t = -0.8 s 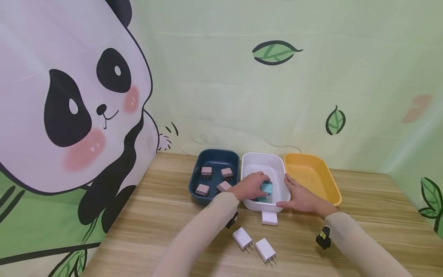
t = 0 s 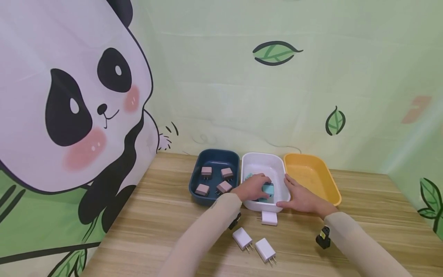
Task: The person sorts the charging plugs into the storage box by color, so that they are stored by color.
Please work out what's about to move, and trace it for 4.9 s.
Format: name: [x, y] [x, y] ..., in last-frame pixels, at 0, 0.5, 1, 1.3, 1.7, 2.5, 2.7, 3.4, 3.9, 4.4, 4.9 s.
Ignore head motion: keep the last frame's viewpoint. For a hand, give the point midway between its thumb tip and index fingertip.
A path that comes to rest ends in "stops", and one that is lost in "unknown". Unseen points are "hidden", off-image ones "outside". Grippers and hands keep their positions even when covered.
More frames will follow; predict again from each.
left hand: [264, 186] [263, 181] [259, 180] [257, 182] [252, 184] [234, 205] [233, 207] [229, 211] stops
right hand: [273, 186] [272, 186] [272, 186] [272, 186] [272, 186] [303, 188] [307, 188] [316, 190] stops

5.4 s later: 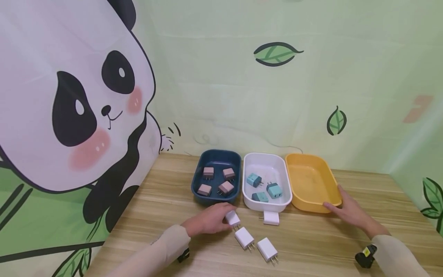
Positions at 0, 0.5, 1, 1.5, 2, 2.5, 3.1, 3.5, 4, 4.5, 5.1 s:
white charging plug: [233, 219] [233, 219] [234, 216] [243, 211] [263, 198] [283, 193] [291, 188] [297, 188] [301, 188] [302, 197] [302, 197]
left hand: [231, 212] [232, 213] [232, 210] [241, 205] [259, 194] [277, 189] [284, 183] [289, 183] [294, 183] [289, 179] [274, 180]

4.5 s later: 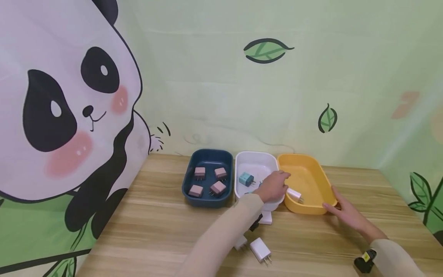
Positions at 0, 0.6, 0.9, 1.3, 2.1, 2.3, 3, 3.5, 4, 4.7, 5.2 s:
white charging plug: [240, 242] [240, 242] [240, 242] [240, 242] [237, 238] [238, 238] [237, 238] [239, 228] [249, 217] [262, 205] [269, 202]
left hand: [281, 177] [266, 179] [260, 185] [249, 203] [235, 229] [235, 230] [235, 232] [238, 222] [247, 211] [260, 199] [266, 197]

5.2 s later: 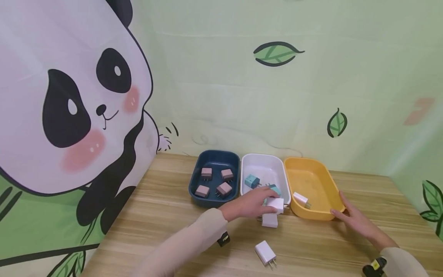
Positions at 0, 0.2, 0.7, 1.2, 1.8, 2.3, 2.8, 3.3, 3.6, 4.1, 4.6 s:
white charging plug: [276, 205] [279, 201] [289, 190] [294, 190] [297, 190] [299, 189] [299, 186] [297, 184] [295, 185] [300, 179] [300, 179]
left hand: [272, 199] [275, 194] [282, 185] [287, 186] [290, 185] [291, 184] [291, 182] [290, 180] [286, 174] [277, 174] [269, 180]

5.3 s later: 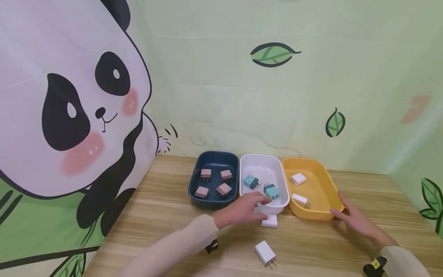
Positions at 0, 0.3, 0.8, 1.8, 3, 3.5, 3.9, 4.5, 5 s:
white charging plug: [265, 252] [265, 252] [265, 252] [265, 252] [267, 229] [271, 219] [272, 217] [273, 213] [274, 210]
left hand: [264, 204] [262, 215] [262, 236] [261, 242] [263, 223] [267, 212] [269, 210] [270, 207] [270, 204]

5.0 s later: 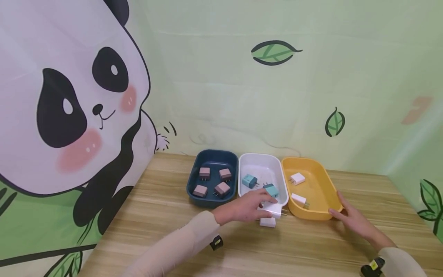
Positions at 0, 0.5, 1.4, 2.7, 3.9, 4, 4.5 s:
white charging plug: [272, 210] [272, 207] [284, 199] [292, 186] stops
left hand: [269, 203] [269, 200] [279, 193] [285, 182] [285, 181] stops

